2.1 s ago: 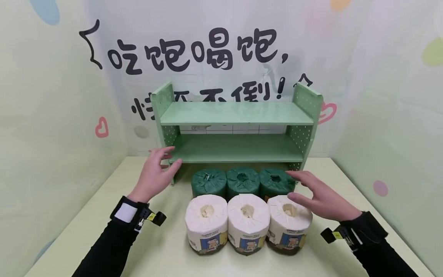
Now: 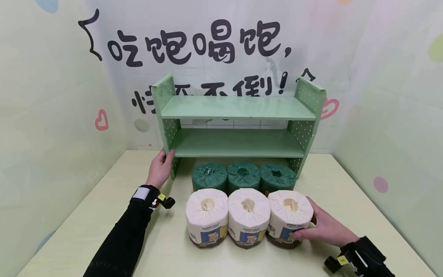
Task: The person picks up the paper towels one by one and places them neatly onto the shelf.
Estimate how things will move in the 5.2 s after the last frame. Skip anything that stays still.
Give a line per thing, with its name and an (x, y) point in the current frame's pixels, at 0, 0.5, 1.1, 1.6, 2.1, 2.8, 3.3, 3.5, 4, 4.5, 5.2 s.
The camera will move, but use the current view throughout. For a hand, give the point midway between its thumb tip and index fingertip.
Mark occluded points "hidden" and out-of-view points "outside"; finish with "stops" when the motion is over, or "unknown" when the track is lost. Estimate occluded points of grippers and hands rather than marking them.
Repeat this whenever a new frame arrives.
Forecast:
white wrapped paper roll: (289, 219) (290, 219) (293, 219) (298, 216) (302, 203) (299, 180) (292, 169) (289, 163) (285, 153) (285, 146) (284, 143)
right hand: (288, 211) (287, 212) (292, 212) (299, 207) (303, 197) (299, 173) (292, 164) (289, 158) (282, 148) (283, 140) (285, 139)

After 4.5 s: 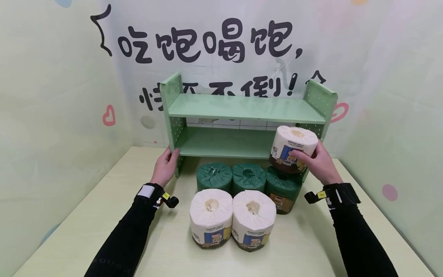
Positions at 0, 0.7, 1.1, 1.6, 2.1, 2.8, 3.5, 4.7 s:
white wrapped paper roll: (293, 149) (292, 146) (292, 145) (292, 144) (292, 144) (289, 140) stops

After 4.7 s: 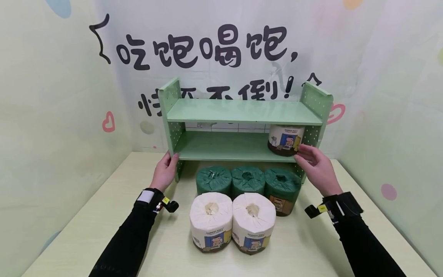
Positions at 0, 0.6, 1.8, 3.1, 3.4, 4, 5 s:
white wrapped paper roll: (253, 223) (253, 223) (253, 223) (255, 227) (256, 227) (260, 225) (262, 219)
right hand: (291, 151) (286, 166) (256, 212) (251, 222) (252, 222) (256, 218) (259, 211)

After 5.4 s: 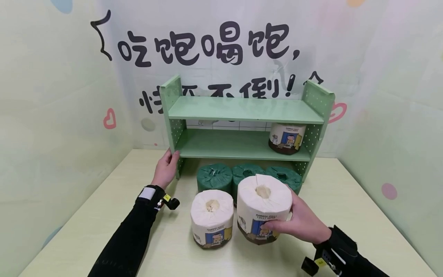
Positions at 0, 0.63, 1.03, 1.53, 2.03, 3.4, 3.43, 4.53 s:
white wrapped paper roll: (263, 209) (262, 191) (261, 181) (259, 163) (259, 153) (252, 142) stops
right hand: (259, 201) (258, 186) (257, 175) (255, 157) (253, 146) (253, 137) (253, 137) (251, 134)

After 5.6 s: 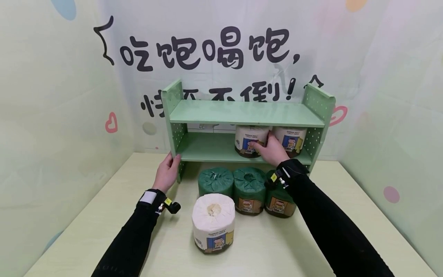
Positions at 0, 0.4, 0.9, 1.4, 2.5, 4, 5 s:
right hand: (250, 136) (250, 137) (253, 141) (249, 150) (226, 196) (215, 218) (213, 219)

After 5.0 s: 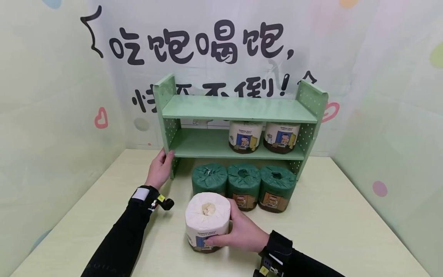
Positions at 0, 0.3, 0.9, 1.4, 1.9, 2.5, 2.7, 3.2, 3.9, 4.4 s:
white wrapped paper roll: (208, 222) (208, 222) (208, 223) (209, 223) (207, 222) (207, 212) (206, 206) (204, 187) (206, 167) (207, 155)
right hand: (207, 216) (206, 217) (206, 217) (207, 217) (206, 216) (206, 205) (206, 199) (203, 181) (205, 162) (206, 149)

